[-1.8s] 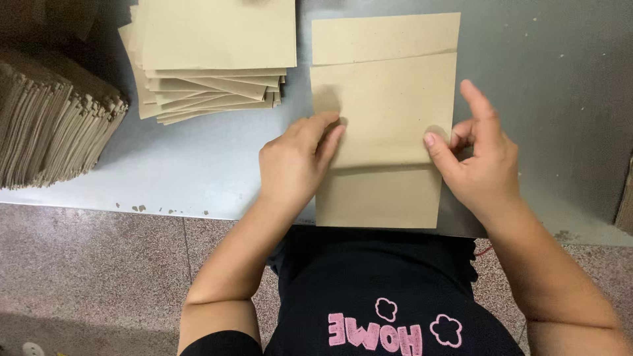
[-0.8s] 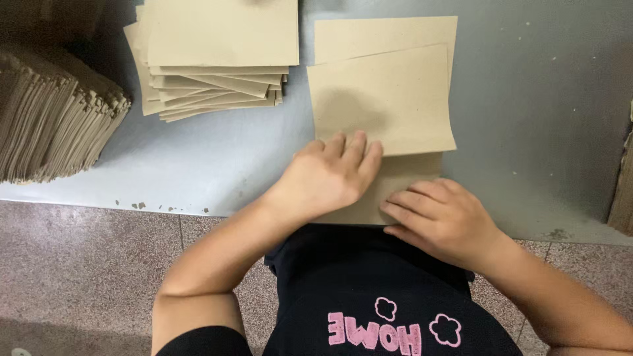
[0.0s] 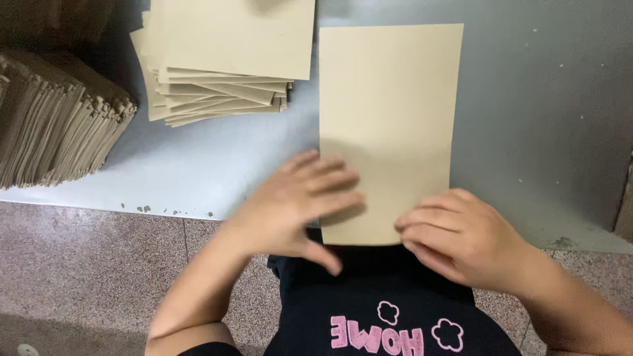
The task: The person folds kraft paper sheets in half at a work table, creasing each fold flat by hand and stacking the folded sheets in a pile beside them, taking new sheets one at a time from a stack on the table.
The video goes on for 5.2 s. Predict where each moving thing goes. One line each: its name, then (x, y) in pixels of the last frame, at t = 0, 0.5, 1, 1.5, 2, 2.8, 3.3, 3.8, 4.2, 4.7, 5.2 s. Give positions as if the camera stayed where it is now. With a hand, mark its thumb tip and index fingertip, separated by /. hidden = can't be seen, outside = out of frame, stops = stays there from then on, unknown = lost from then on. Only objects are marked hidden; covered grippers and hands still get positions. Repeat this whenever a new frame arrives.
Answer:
kraft paper sheet: (389, 133) (397, 125) (386, 128) (390, 123) (387, 101) (384, 96) (385, 97) (384, 96) (385, 91) (228, 28) (233, 28)
kraft paper sheet: hidden (384, 197) (384, 197) (384, 197) (384, 197) (384, 197) (384, 197) (384, 197) (384, 197) (388, 134) (385, 124)
left hand: (331, 263)/(353, 197) (355, 153)/(317, 80) (334, 151)/(309, 93) (339, 159)/(330, 118) (338, 142)/(328, 113) (346, 136)/(334, 103) (329, 156)/(298, 103) (361, 154)/(399, 123) (370, 150)/(409, 128) (138, 37)/(149, 18) (318, 169)/(322, 130)
right hand: (407, 245)/(402, 233) (439, 146)/(458, 102) (426, 147)/(425, 125) (431, 163)/(451, 119) (434, 141)/(493, 98) (427, 133)/(449, 103) (435, 177)/(434, 151) (400, 243)/(391, 205) (406, 233)/(392, 205) (409, 236)/(393, 203) (392, 233)/(387, 195)

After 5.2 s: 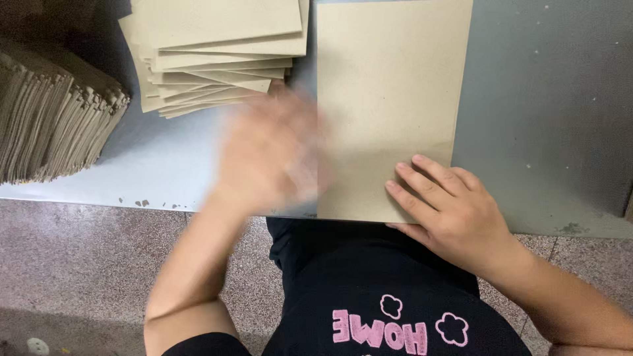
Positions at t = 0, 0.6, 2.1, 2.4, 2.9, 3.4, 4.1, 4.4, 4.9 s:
kraft paper sheet: (390, 109) (388, 111) (388, 97) (388, 97) (393, 89) (232, 23) stops
kraft paper sheet: hidden hidden (379, 185) (379, 185) (379, 185) (379, 185) (389, 110) (390, 106) (390, 104)
left hand: (319, 159)/(322, 119) (343, 215)/(362, 191) (350, 147)/(336, 117) (337, 155)/(302, 95) (356, 146)/(372, 121) (216, 64)/(237, 35) (354, 221)/(348, 210) (356, 203)/(348, 183) (352, 213)/(350, 182)
right hand: (395, 222)/(390, 184) (408, 224)/(394, 182) (392, 167)/(392, 152) (415, 183)/(417, 155) (399, 223)/(402, 199) (401, 215)/(402, 200) (398, 229)/(393, 193) (399, 216)/(414, 194) (403, 221)/(413, 190)

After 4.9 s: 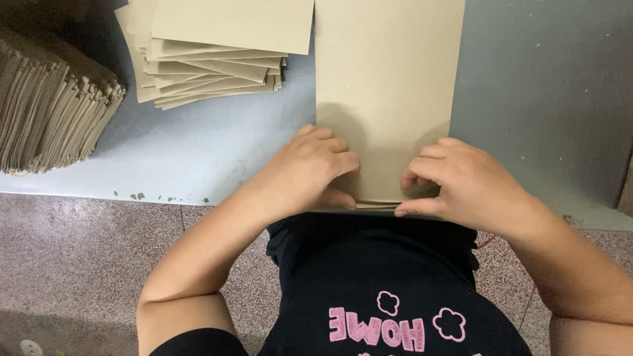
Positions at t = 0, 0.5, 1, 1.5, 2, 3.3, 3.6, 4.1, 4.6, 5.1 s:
kraft paper sheet: (387, 97) (385, 99) (386, 100) (386, 106) (382, 95) (225, 14) stops
kraft paper sheet: hidden hidden hidden (376, 184) (376, 184) (376, 184) (376, 184) (383, 104) stops
left hand: (349, 208)/(346, 176) (347, 213)/(350, 177) (314, 171)/(343, 141) (334, 144)/(321, 111) (343, 140)/(329, 122) (213, 50)/(224, 39) (326, 185)/(321, 149) (343, 213)/(344, 200) (345, 223)/(345, 199) (343, 205)/(346, 192)
right hand: (400, 215)/(410, 184) (399, 214)/(411, 189) (431, 196)/(416, 162) (432, 142)/(475, 84) (395, 142)/(391, 128) (398, 228)/(389, 196) (404, 225)/(395, 195) (404, 221)/(393, 189) (402, 227)/(390, 187) (405, 216)/(391, 191)

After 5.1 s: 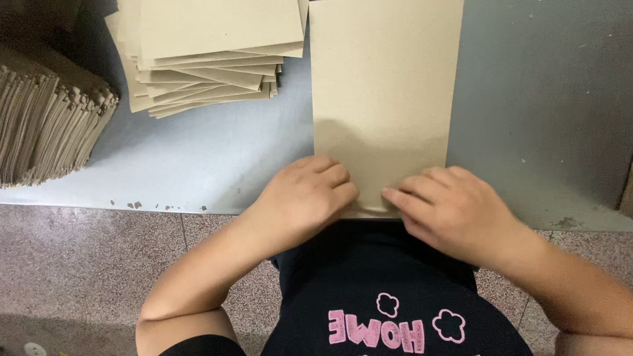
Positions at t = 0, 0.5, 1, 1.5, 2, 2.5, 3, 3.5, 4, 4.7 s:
kraft paper sheet: (383, 106) (384, 112) (380, 92) (384, 100) (384, 100) (384, 102) (391, 87) (213, 22) stops
kraft paper sheet: hidden hidden (376, 188) (376, 188) (376, 188) (376, 188) (376, 188) (376, 188) (381, 106) (381, 108)
left hand: (341, 210)/(345, 197) (321, 177)/(334, 164) (333, 123)/(328, 93) (331, 126)/(335, 115) (341, 140)/(332, 111) (324, 160)/(324, 115) (322, 125)/(335, 100) (213, 86)/(221, 64) (347, 228)/(346, 202) (325, 185)/(339, 175)
right hand: (404, 218)/(390, 194) (437, 253)/(414, 196) (434, 141)/(462, 75) (444, 125)/(444, 101) (428, 135)/(431, 129) (435, 189)/(442, 168) (396, 226)/(394, 201) (398, 217)/(398, 209) (397, 225)/(397, 206) (411, 208)/(409, 203)

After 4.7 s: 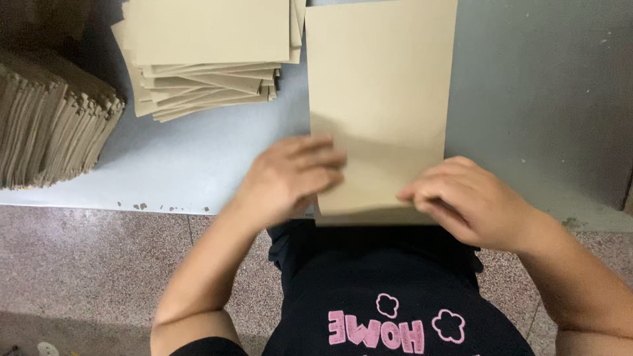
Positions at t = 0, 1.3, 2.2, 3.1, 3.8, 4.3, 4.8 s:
kraft paper sheet: (380, 109) (378, 99) (201, 3) (216, 19) (216, 19) (216, 19) hidden
kraft paper sheet: hidden (377, 198) (375, 103) (379, 89) (380, 93) (379, 90) (228, 19)
left hand: (326, 185)/(339, 176) (326, 158)/(289, 95) (146, 50)/(151, 22) (334, 122)/(292, 59) (336, 143)/(307, 97) (345, 146)/(363, 120) (140, 49)/(150, 12)
right hand: (411, 209)/(410, 204) (410, 177)/(409, 155) (405, 200)/(397, 193) (426, 128)/(478, 60) (374, 178)/(373, 152) (397, 228)/(396, 204) (400, 225)/(393, 203)

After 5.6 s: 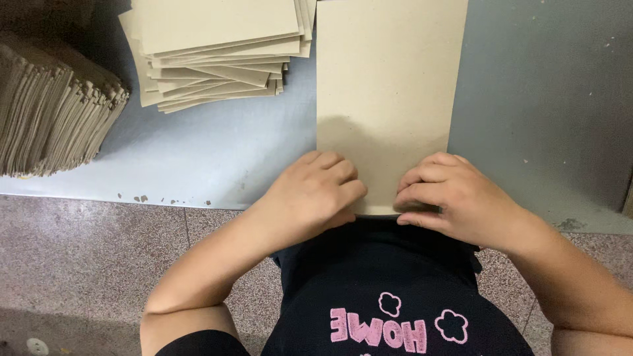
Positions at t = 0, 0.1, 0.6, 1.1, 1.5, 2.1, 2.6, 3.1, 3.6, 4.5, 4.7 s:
kraft paper sheet: (388, 104) (387, 104) (391, 115) (388, 85) (390, 85) (388, 86) (384, 22) (223, 9) stops
kraft paper sheet: hidden hidden hidden (379, 181) (379, 181) (379, 181) (379, 181) (385, 104) (393, 94) (386, 64) (385, 66)
left hand: (348, 217)/(354, 194) (350, 207)/(349, 190) (323, 177)/(334, 165) (337, 107)/(320, 62) (348, 117)/(334, 88) (350, 158)/(359, 119) (283, 79)/(304, 50) (330, 225)/(338, 140) (342, 115)/(318, 59) (358, 111)/(333, 62) (338, 119)/(305, 65)
right hand: (402, 224)/(401, 206) (402, 221)/(399, 204) (422, 234)/(420, 227) (434, 115)/(495, 53) (431, 121)/(446, 87) (434, 175)/(446, 150) (391, 222)/(382, 195) (397, 210)/(396, 203) (430, 125)/(460, 90) (370, 146)/(373, 127) (402, 143)/(406, 119)

